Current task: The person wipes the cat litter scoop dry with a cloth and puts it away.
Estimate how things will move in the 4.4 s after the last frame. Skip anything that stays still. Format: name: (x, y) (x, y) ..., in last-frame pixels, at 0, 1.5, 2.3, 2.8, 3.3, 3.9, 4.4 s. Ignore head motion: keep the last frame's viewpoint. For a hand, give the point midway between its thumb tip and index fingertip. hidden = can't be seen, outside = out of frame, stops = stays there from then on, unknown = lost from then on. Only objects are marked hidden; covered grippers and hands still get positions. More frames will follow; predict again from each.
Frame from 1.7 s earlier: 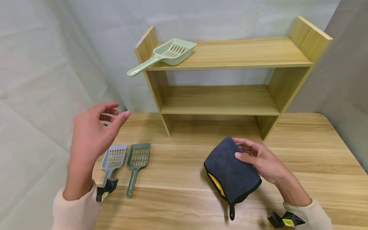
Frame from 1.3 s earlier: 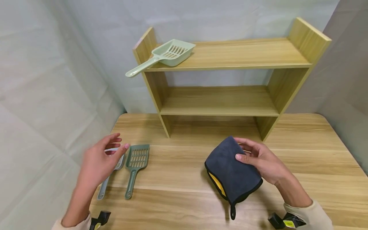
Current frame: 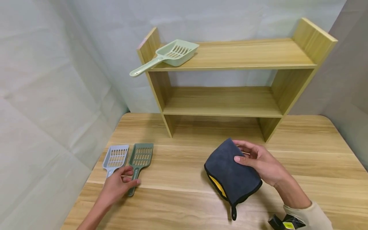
dark green litter scoop: (140, 162) (170, 150) (206, 153) (212, 150) (211, 153) stops
left hand: (130, 175) (153, 158) (190, 156) (198, 154) (200, 157) (203, 158) (204, 157)
right hand: (226, 151) (226, 150) (224, 151) (227, 143) (223, 144) (216, 149) (219, 147)

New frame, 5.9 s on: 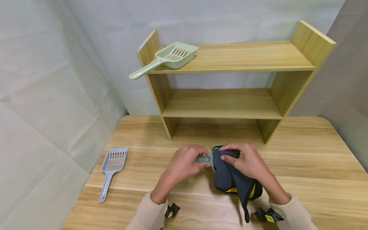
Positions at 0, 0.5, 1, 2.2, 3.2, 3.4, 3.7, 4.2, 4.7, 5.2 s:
dark green litter scoop: (210, 159) (213, 155) (210, 151) (212, 153) (210, 157) (209, 157) (212, 154) (204, 146) (204, 145) (209, 146)
navy and yellow cloth: (234, 176) (234, 173) (238, 169) (235, 175) (231, 179) (232, 180) (235, 177) (243, 165) (239, 159) (234, 164)
left hand: (203, 161) (200, 159) (195, 156) (198, 157) (202, 160) (202, 161) (197, 158) (188, 150) (186, 150) (191, 149)
right hand: (214, 154) (221, 150) (226, 147) (222, 151) (214, 156) (214, 157) (221, 154) (231, 144) (234, 136) (230, 136)

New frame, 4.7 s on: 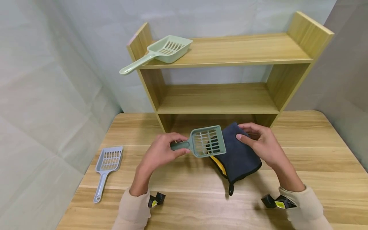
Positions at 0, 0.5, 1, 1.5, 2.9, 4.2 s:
dark green litter scoop: (201, 142) (206, 142) (209, 141) (209, 142) (212, 142) (206, 136)
navy and yellow cloth: (236, 155) (231, 160) (226, 163) (225, 165) (226, 165) (225, 161)
left hand: (182, 147) (187, 147) (191, 146) (191, 146) (193, 146) (187, 142)
right hand: (231, 132) (226, 132) (223, 133) stops

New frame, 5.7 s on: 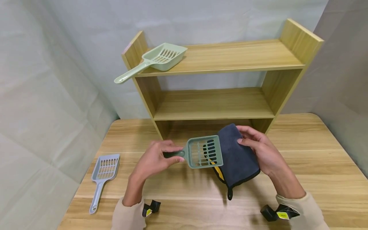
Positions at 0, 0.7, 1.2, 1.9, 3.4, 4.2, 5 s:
dark green litter scoop: (198, 152) (200, 161) (204, 162) (205, 166) (200, 165) (197, 159) (197, 134)
navy and yellow cloth: (235, 157) (236, 161) (237, 163) (238, 168) (237, 171) (236, 171) (218, 175)
left hand: (178, 156) (181, 161) (184, 163) (186, 164) (180, 165) (177, 160) (179, 142)
right hand: (228, 135) (226, 138) (223, 141) (220, 145) (221, 148) (222, 145) (217, 149)

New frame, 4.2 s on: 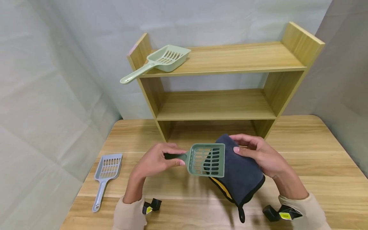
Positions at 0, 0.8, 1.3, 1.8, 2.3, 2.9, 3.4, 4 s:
dark green litter scoop: (200, 159) (200, 135) (204, 134) (198, 135) (203, 134) (197, 136) (200, 136) (203, 136)
navy and yellow cloth: (237, 171) (220, 174) (211, 175) (220, 169) (211, 176) (220, 168) (216, 170) (211, 181)
left hand: (180, 160) (181, 142) (186, 143) (180, 143) (186, 143) (179, 143) (182, 144) (186, 144)
right hand: (224, 146) (219, 150) (213, 154) (222, 146) (213, 153) (222, 146) (219, 149) (207, 159)

